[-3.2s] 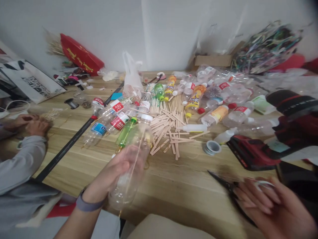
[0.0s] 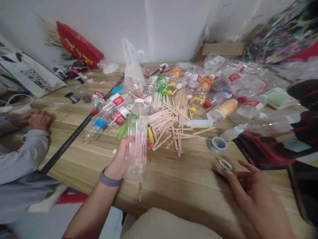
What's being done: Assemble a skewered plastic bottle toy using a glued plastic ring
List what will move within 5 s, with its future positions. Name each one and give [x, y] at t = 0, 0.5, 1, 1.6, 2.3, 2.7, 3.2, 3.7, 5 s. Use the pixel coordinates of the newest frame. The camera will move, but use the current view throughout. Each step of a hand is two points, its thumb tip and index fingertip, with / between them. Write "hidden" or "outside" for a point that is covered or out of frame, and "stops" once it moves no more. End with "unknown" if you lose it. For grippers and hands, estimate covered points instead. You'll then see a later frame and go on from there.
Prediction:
clear plastic bottle with wooden skewer: [137, 141] [150, 142] [150, 146] [149, 139] [149, 138] [148, 139] [149, 139] [149, 140] [150, 141]
white plastic ring: [225, 164] [225, 164] [225, 164] [225, 164] [225, 164] [225, 164] [225, 164] [225, 164] [210, 157]
left hand: [134, 134]/[146, 136] [148, 137]/[160, 138] [145, 137]/[161, 139] [144, 130]/[155, 134] [143, 132]/[153, 133] stops
right hand: [224, 170]/[232, 163] [177, 160]/[174, 151] [176, 158]/[173, 165] [165, 184]/[160, 198] [166, 185]/[162, 199] [165, 198]/[169, 198] [166, 197]/[171, 198] [167, 198]/[171, 198] [164, 189]/[165, 201]

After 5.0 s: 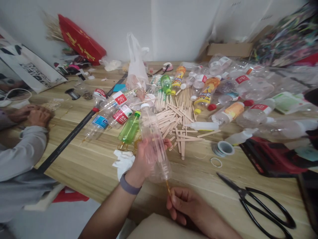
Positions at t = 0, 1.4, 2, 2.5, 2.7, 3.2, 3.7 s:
clear plastic bottle with wooden skewer: [154, 143] [155, 143] [154, 144] [153, 143] [153, 144] [153, 143] [161, 141]
left hand: [148, 135]/[159, 137] [148, 134]/[159, 137] [148, 134]/[160, 137] [147, 134]/[159, 136] [147, 134]/[158, 137] [148, 133]/[158, 138] [156, 140]/[165, 135]
right hand: [169, 196]/[168, 209] [169, 203]/[171, 214] [174, 208]/[175, 209] [169, 207]/[174, 212] [172, 213]/[173, 208] [169, 204]/[174, 207] [168, 215]/[174, 212]

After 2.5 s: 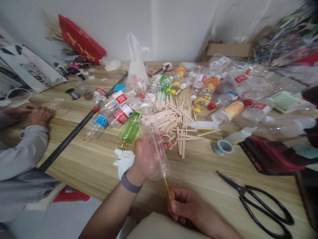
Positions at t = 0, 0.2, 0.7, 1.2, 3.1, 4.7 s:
clear plastic bottle with wooden skewer: [153, 142] [153, 143] [154, 141] [161, 140] [142, 161] [137, 160]
white plastic ring: hidden hidden hidden hidden [254, 183] [294, 193]
left hand: [147, 133]/[159, 135] [147, 133]/[158, 136] [148, 132]/[158, 136] [156, 139]/[165, 134] [133, 169]/[152, 149] [130, 165]/[147, 147]
right hand: [169, 204]/[174, 209] [172, 210]/[173, 205] [170, 201]/[175, 205] [169, 211]/[175, 209] [256, 178]/[263, 201] [290, 181]/[301, 208]

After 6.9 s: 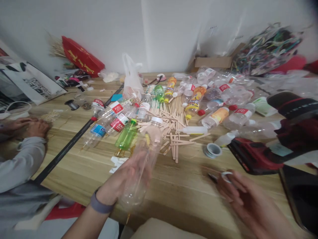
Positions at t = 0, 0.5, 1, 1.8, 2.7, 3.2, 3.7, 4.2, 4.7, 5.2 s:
clear plastic bottle with wooden skewer: [142, 164] [135, 163] [136, 165] [148, 170] [148, 168] [149, 158] [150, 166] [151, 157] [144, 144] [145, 147]
white plastic ring: hidden hidden [266, 181] [191, 166] [214, 174] [196, 167] stops
left hand: [135, 167]/[152, 154] [129, 164]/[145, 153] [129, 168]/[145, 154] [142, 173]/[157, 160] [142, 173]/[155, 157] [144, 165]/[157, 153] [142, 179]/[158, 155] [144, 159]/[163, 156] [147, 152]/[150, 139] [143, 151]/[147, 139]

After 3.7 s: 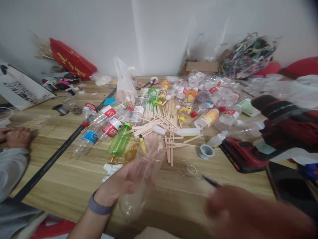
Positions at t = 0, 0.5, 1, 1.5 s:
clear plastic bottle with wooden skewer: [145, 173] [145, 163] [138, 149] [140, 152]
left hand: [136, 188]/[152, 160] [137, 166]/[157, 161] [141, 158]/[145, 143] [136, 156]/[141, 143]

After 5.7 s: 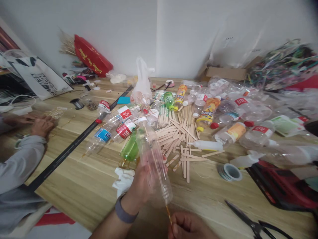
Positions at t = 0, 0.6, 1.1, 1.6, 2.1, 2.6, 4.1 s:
clear plastic bottle with wooden skewer: [153, 161] [155, 164] [151, 160] [160, 164] [174, 180] [169, 188] [175, 201]
white plastic ring: hidden hidden hidden hidden hidden [217, 199] [235, 220]
left hand: [151, 164]/[158, 152] [150, 169]/[161, 150] [148, 163]/[157, 150] [154, 161]/[166, 154] [172, 178]/[186, 171] [164, 201]/[181, 180] [174, 220]/[189, 181]

